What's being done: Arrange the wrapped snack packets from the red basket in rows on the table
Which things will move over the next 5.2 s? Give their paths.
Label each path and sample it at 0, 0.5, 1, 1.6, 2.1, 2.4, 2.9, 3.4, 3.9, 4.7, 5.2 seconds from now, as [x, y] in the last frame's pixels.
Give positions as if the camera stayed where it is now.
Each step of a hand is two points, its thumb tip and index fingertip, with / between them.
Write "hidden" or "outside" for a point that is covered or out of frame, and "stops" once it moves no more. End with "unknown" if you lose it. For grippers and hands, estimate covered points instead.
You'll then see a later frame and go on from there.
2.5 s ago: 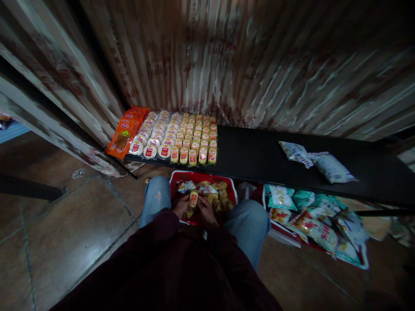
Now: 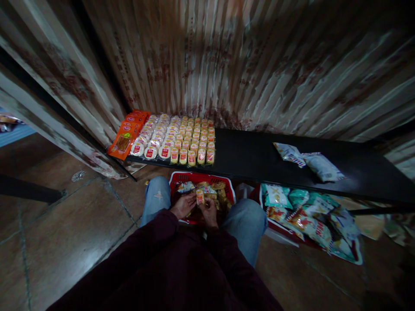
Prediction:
small yellow cake packet with red label: [200, 198] [200, 196] [196, 195] [194, 197] [194, 197] [195, 197] [199, 198] [204, 198] [212, 192] [226, 168] [230, 157]
left hand: [193, 198]/[195, 194] [197, 199]/[198, 194] [199, 201]/[198, 196] [195, 201]/[195, 195] [194, 201]/[195, 197] [194, 198]/[195, 195] [194, 199]/[196, 194] [198, 200]/[201, 195] [206, 195]/[209, 190] [221, 175]/[226, 168] [229, 161]/[230, 156]
right hand: [200, 202]/[204, 200] [200, 203]/[201, 198] [201, 204]/[200, 198] [200, 203]/[197, 200] [198, 203]/[196, 198] [195, 205]/[195, 198] [197, 202]/[199, 198] [205, 201]/[208, 196] [212, 197]/[214, 192] [227, 174]/[232, 171] [232, 161]/[235, 158]

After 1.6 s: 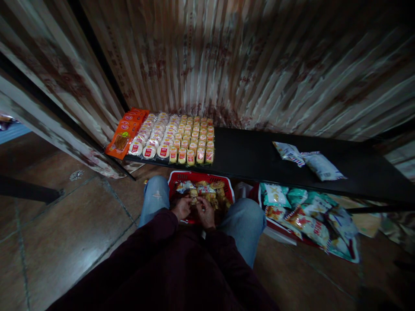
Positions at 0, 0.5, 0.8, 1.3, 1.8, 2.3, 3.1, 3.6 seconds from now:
small yellow cake packet with red label: [193, 196] [193, 197] [193, 196] [197, 197] [203, 197] [211, 191] [225, 168] [229, 156]
left hand: [194, 201]/[194, 195] [192, 201]/[194, 196] [192, 198]/[194, 195] [193, 199]/[195, 193] [197, 199]/[200, 194] [204, 194]/[208, 190] [220, 174]/[225, 167] [228, 161]/[229, 155]
right hand: [198, 203]/[196, 199] [197, 203]/[195, 198] [194, 204]/[194, 197] [196, 202]/[198, 198] [204, 200]/[207, 195] [211, 196]/[213, 192] [226, 174]/[231, 170] [231, 160]/[234, 157]

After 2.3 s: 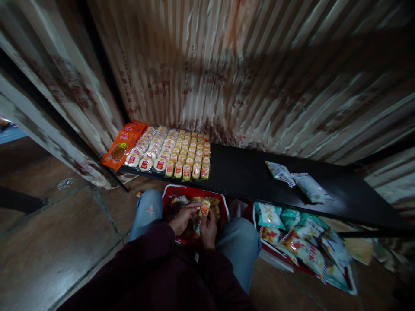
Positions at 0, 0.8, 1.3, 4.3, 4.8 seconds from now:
small yellow cake packet with red label: [205, 208] [219, 184] [224, 173] hidden [213, 143]
left hand: [198, 211]/[202, 207] [215, 191]/[219, 184] [222, 177]/[224, 172] unknown
right hand: [205, 214]/[207, 208] [221, 191]/[225, 187] [225, 177]/[229, 174] unknown

